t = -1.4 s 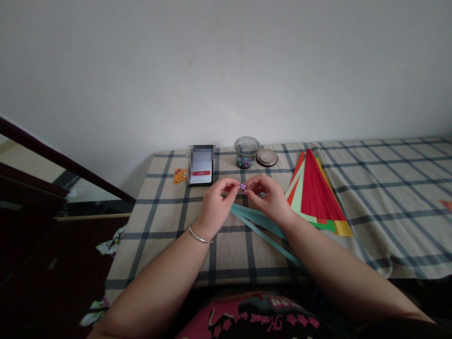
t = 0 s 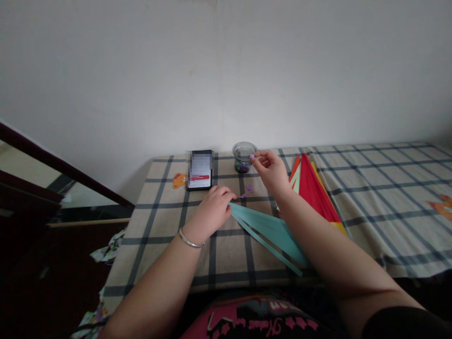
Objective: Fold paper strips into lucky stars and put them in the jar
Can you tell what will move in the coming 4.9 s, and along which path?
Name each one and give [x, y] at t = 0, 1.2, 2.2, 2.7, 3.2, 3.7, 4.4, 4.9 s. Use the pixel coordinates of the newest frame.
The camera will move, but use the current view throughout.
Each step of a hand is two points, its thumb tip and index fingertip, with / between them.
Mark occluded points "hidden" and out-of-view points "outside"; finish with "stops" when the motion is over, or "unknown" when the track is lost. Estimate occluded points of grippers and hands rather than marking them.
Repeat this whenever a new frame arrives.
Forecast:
left hand: [229, 205]/[237, 199] [235, 193]/[235, 189] [239, 190]/[236, 187] [239, 191]/[238, 188] [242, 194]/[240, 190] [241, 193]/[241, 190] [237, 190]/[236, 190] [232, 198]/[240, 197]
right hand: [251, 159]/[253, 158] [245, 185]/[243, 185] [241, 194]/[239, 196] [241, 195]/[240, 198] [239, 198]/[239, 199] [239, 198]/[240, 201] [243, 190]/[244, 194] [246, 182]/[250, 185]

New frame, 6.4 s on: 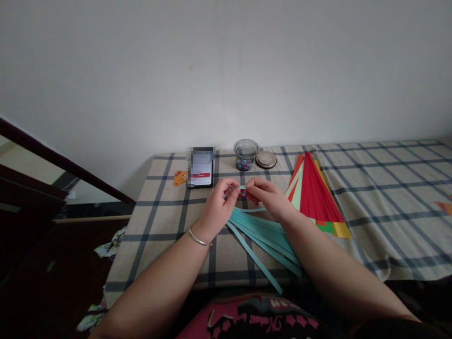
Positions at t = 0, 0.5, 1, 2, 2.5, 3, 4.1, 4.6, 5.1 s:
single light blue paper strip: [237, 200] [228, 196] [239, 191] [237, 189] [239, 186] stops
right hand: [244, 186]/[249, 194] [246, 187]/[248, 195] [241, 191]/[245, 190] [242, 189]/[246, 189] [241, 190]/[246, 191] [241, 191]/[248, 182] [243, 194]/[243, 191] stops

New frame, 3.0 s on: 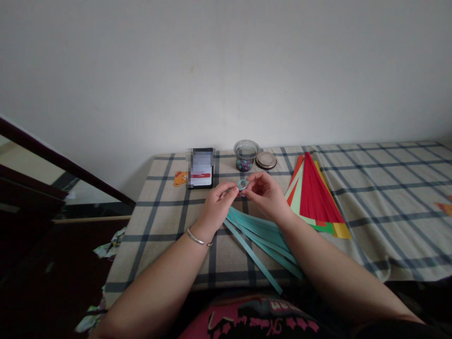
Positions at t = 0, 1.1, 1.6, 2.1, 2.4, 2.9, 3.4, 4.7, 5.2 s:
right hand: [241, 191]/[248, 182] [242, 195]/[243, 192] [240, 191]/[244, 189] [239, 191]/[242, 189] [239, 190]/[242, 189] [241, 188]/[243, 191] [244, 185]/[244, 189] [241, 191]/[241, 195] [241, 188]/[246, 193]

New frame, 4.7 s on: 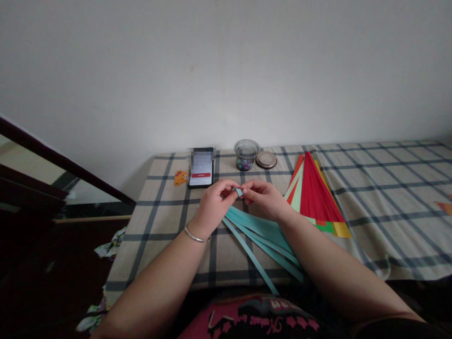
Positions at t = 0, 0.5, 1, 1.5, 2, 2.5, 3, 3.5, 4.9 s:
single light blue paper strip: [239, 192] [242, 191] [239, 194] [242, 189] [240, 189] [241, 189] [238, 190] [240, 189] [217, 228]
right hand: [241, 190]/[242, 194] [241, 187]/[246, 192] [246, 184]/[251, 189] [243, 190]/[248, 191] [244, 186]/[248, 190] [247, 187]/[249, 190] [241, 190]/[246, 193] stops

